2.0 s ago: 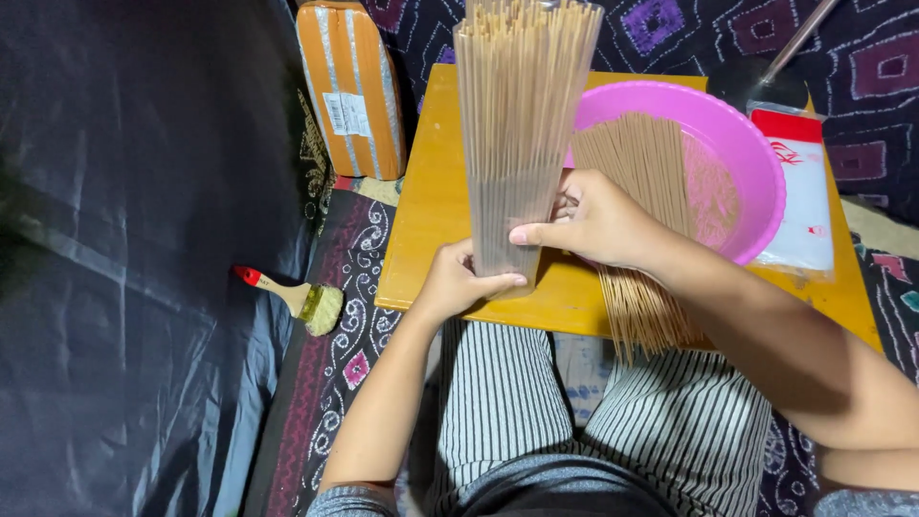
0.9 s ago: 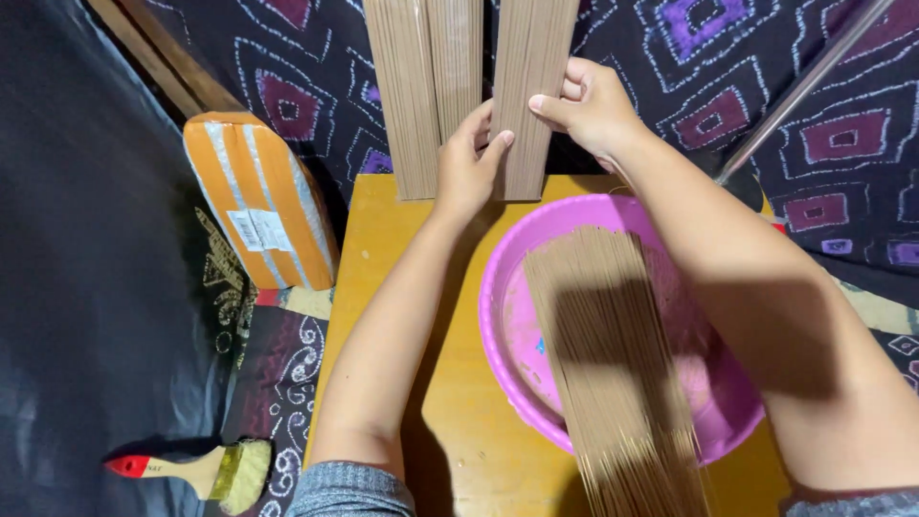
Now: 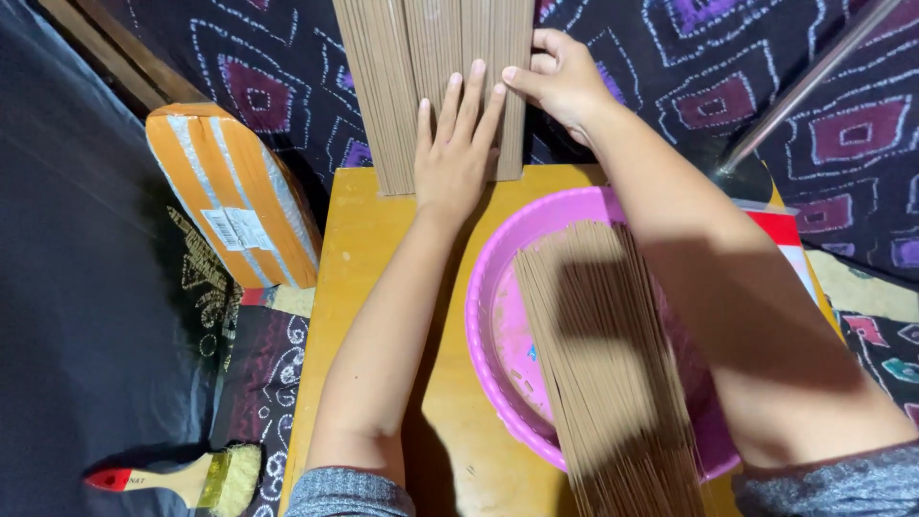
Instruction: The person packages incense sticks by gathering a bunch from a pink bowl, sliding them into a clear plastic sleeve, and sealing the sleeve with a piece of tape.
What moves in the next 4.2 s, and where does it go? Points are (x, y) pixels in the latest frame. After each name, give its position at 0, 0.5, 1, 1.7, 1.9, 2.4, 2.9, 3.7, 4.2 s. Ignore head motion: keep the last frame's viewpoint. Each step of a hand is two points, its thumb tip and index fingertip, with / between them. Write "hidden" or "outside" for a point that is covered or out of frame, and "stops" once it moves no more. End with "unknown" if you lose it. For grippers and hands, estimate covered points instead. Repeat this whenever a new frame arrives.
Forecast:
clear plastic sleeve: hidden hidden hidden hidden hidden (891, 419) outside outside outside
left hand: (489, 147)/(497, 84) (440, 371)/(444, 362) outside (857, 443)/(862, 423) (842, 459)/(847, 446) (879, 492)/(880, 514) (846, 481)/(869, 474) outside outside
right hand: (515, 79)/(513, 43) (866, 319)/(856, 313) (892, 451)/(875, 426) (857, 452)/(866, 418) (837, 461)/(844, 437) (881, 503)/(881, 500) outside outside outside

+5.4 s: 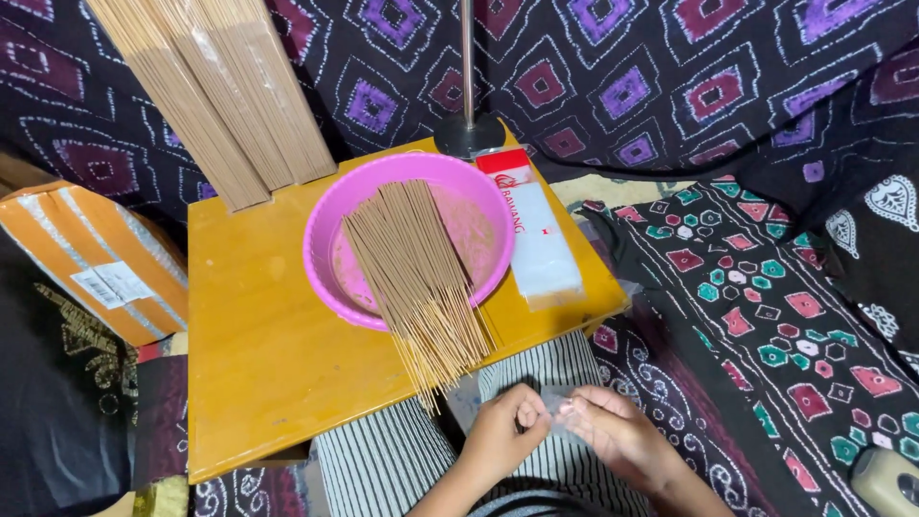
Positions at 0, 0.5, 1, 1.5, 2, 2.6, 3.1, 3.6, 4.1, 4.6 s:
clear plastic sleeve: (557, 405) (573, 416) (563, 399) (561, 388) (574, 388) (565, 386) (556, 389) (558, 408) (554, 421) (564, 431)
left hand: (543, 423)/(540, 418) (541, 404)/(555, 422) (545, 385)/(535, 426) (550, 416)/(534, 408) (554, 418)/(548, 409) (533, 402)/(538, 400) (531, 383)/(524, 381) (550, 415)/(546, 398) (524, 401)/(544, 426) (540, 407)/(546, 424)
right hand: (582, 408)/(563, 398) (587, 422)/(574, 399) (575, 398)/(589, 389) (575, 398)/(585, 377) (585, 389)/(586, 390) (583, 389)/(595, 392) (576, 413)/(580, 397) (568, 419)/(581, 402) (581, 419)/(590, 402) (592, 434)/(572, 409)

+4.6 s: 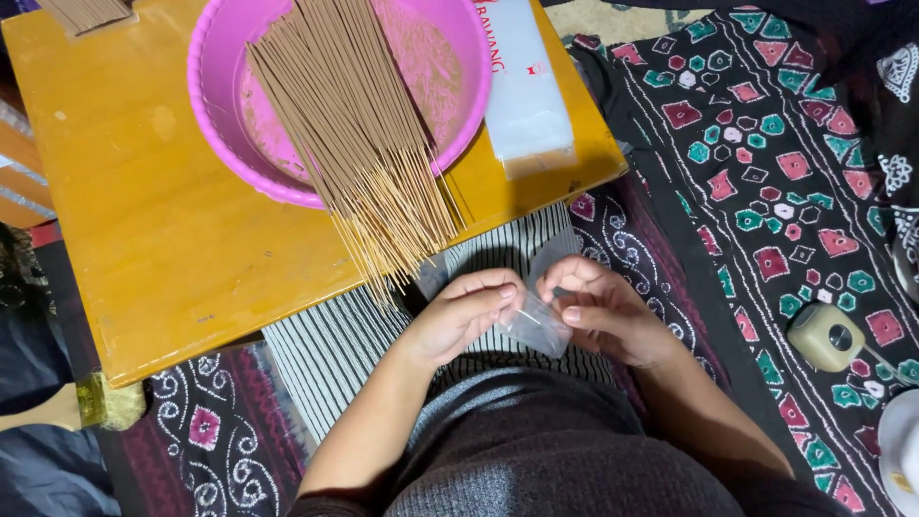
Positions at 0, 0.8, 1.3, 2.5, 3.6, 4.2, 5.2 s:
clear plastic sleeve: (538, 309) (538, 287) (548, 272) (554, 270) (584, 293) (572, 297) (539, 308)
left hand: (512, 286)/(519, 303) (536, 315)/(525, 281) (532, 291)/(536, 263) (527, 281)/(496, 302) (518, 300)/(536, 286) (523, 289)/(522, 281) (519, 271)/(525, 287)
right hand: (569, 311)/(548, 285) (564, 326)/(573, 287) (544, 302)/(558, 290) (588, 274)/(598, 272) (587, 275)/(578, 274) (580, 293)/(561, 297) (567, 294)/(556, 296)

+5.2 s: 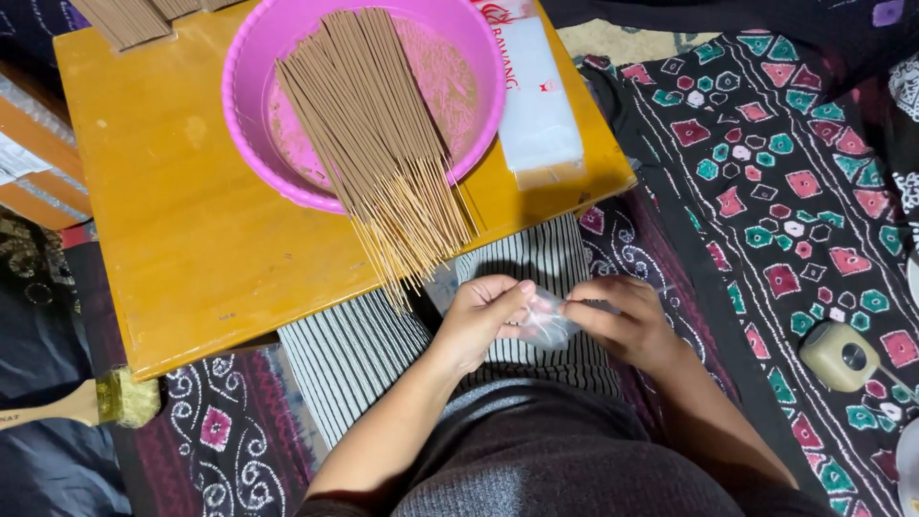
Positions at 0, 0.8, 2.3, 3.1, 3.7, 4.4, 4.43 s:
clear plastic sleeve: (547, 319) (570, 308) (566, 328) (579, 366) (533, 367) (533, 357) (533, 359)
left hand: (529, 282)/(534, 298) (555, 329)/(552, 327) (567, 356)/(555, 295) (539, 341)/(553, 277) (557, 392)/(548, 359) (498, 379)/(488, 309) (490, 379)/(477, 310)
right hand: (576, 306)/(565, 308) (585, 278)/(591, 268) (576, 333)/(557, 325) (605, 328)/(601, 345) (552, 389)/(528, 351) (592, 381)/(562, 328) (596, 372)/(568, 336)

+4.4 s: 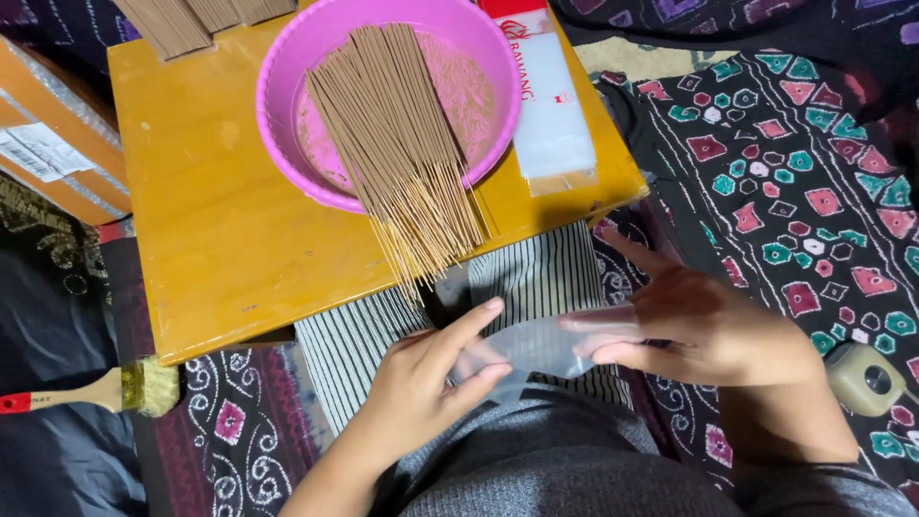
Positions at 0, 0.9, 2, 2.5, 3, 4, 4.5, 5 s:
clear plastic sleeve: (543, 349) (344, 390) (293, 397) (312, 412) (332, 409) (372, 450) (371, 470) (371, 467)
pink plastic bowl: (389, 99) (389, 99) (398, 155) (420, 228) (437, 223) stops
bunch of loose incense sticks: (393, 151) (393, 151) (407, 212) (429, 292) (442, 292) stops
left hand: (501, 370)/(490, 301) (480, 379)/(473, 306) (343, 389)/(249, 358) (351, 399)/(276, 391) (356, 404)/(309, 380) (421, 431)/(381, 411) (422, 447)/(384, 428) (443, 464)/(384, 421)
right hand: (604, 363)/(577, 327) (489, 434)/(457, 388) (497, 213)/(502, 179) (523, 278)/(529, 236) (545, 363)/(537, 302) unknown

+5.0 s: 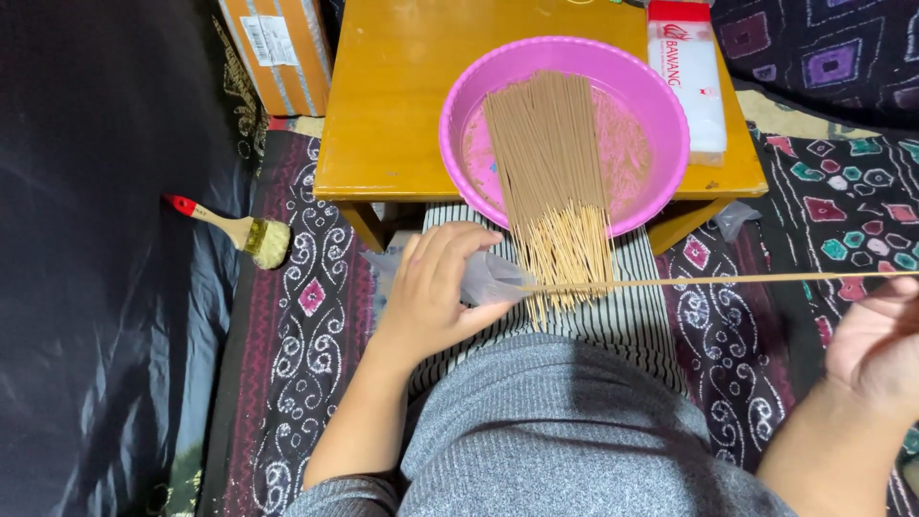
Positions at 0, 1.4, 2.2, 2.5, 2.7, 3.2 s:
clear plastic sleeve: (462, 277) (426, 305) (477, 311) (462, 307) (469, 316) (418, 280)
single incense stick: hidden (441, 329) (474, 355) (467, 341) (473, 353) (474, 295)
left hand: (515, 309)/(492, 235) (489, 245)/(504, 242) (487, 238)/(495, 239) (496, 245)/(496, 246) (517, 278)/(493, 258) (505, 269)/(502, 264)

